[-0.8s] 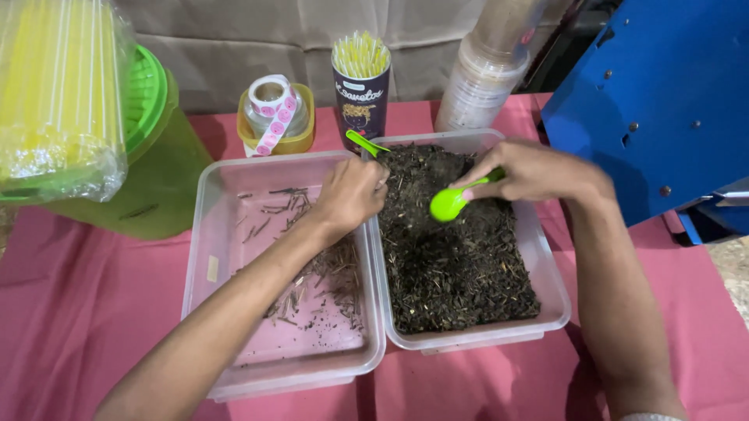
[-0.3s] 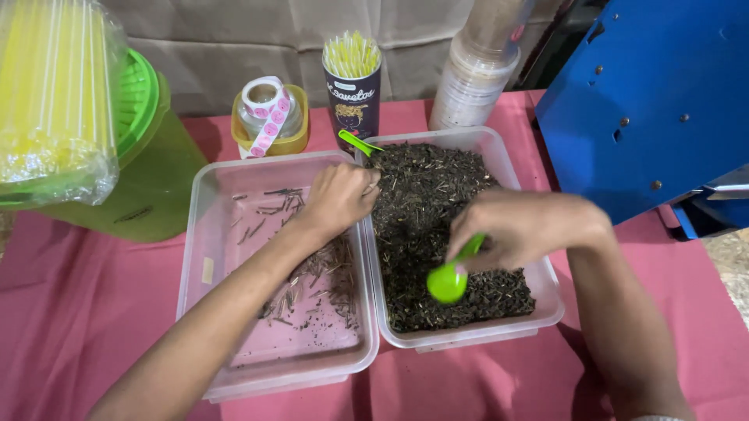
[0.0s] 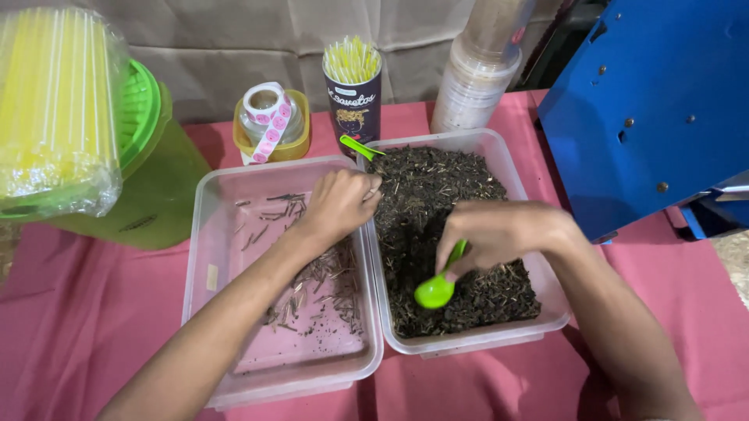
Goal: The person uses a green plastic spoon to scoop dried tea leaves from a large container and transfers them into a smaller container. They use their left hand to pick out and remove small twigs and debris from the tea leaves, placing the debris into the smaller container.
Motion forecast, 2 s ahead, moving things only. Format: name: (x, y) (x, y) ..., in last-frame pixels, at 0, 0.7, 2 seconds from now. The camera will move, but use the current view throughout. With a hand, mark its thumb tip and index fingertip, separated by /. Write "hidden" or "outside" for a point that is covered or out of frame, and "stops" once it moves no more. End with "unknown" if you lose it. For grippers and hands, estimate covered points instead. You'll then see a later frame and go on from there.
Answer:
green plastic spoon: (439, 285) (465, 167) (464, 157)
left hand: (375, 197)/(358, 205) (364, 190)/(358, 207) (355, 192)/(356, 206)
right hand: (450, 278)/(433, 281) (477, 170)/(467, 158) (476, 152)/(468, 148)

